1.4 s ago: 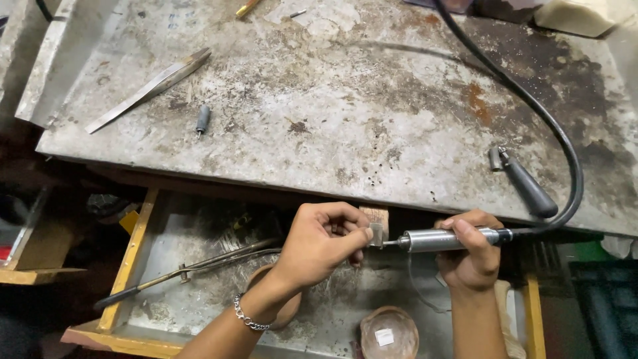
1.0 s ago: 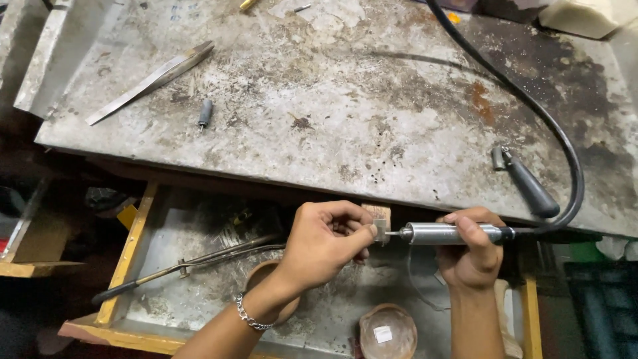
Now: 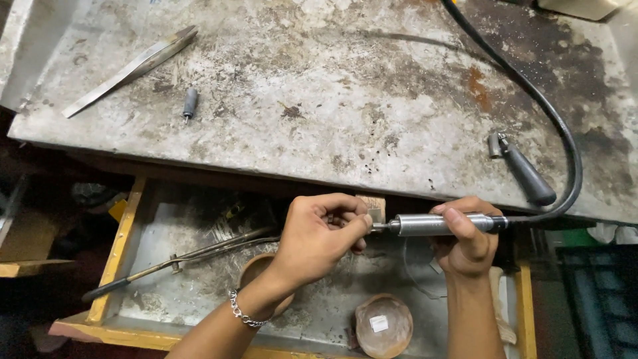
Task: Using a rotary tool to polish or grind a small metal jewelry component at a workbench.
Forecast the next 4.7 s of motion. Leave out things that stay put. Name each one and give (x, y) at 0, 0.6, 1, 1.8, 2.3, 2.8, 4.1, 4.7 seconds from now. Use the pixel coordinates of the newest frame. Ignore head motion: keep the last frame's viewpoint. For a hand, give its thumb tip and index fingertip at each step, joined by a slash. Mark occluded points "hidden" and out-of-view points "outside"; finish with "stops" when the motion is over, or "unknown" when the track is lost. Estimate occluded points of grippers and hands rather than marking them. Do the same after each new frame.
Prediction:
silver rotary tool handpiece with black cable: (439, 224) (440, 226) (439, 226) (439, 225) (439, 224) (439, 227) (467, 230) (473, 236)
small square metal plate: (374, 218) (373, 218) (374, 217) (372, 218) (372, 219) (371, 219) (356, 274) (391, 329)
left hand: (370, 219)/(373, 219) (370, 219)/(374, 219) (370, 219)/(375, 218) (368, 219)/(373, 217) (368, 219)/(373, 217) (367, 219)/(372, 217) (356, 284)/(361, 275) (387, 339)/(376, 349)
right hand: (447, 216)/(442, 213) (447, 217)/(441, 215) (448, 217)/(442, 214) (449, 216)/(444, 215) (449, 216)/(442, 216) (447, 217)/(442, 216) (498, 210)/(466, 211) (498, 219)/(470, 221)

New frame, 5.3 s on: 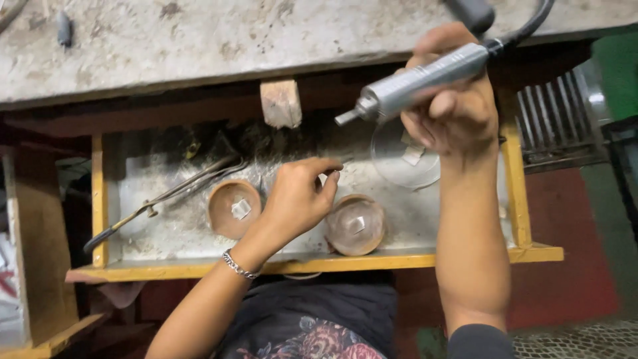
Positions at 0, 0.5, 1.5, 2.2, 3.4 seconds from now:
silver rotary tool handpiece with black cable: (424, 82) (562, 67) (432, 5) (355, 17) (333, 2)
small square metal plate: hidden hidden hidden (207, 55) (284, 56)
left hand: (335, 176)/(342, 167) (420, 151)/(415, 139) (346, 170)/(367, 140) (205, 59)/(211, 36) (261, 54)/(270, 45)
right hand: (443, 105)/(424, 53) (582, 93)/(573, 43) (392, 18)/outside (331, 33)/(323, 6) (301, 50)/(310, 3)

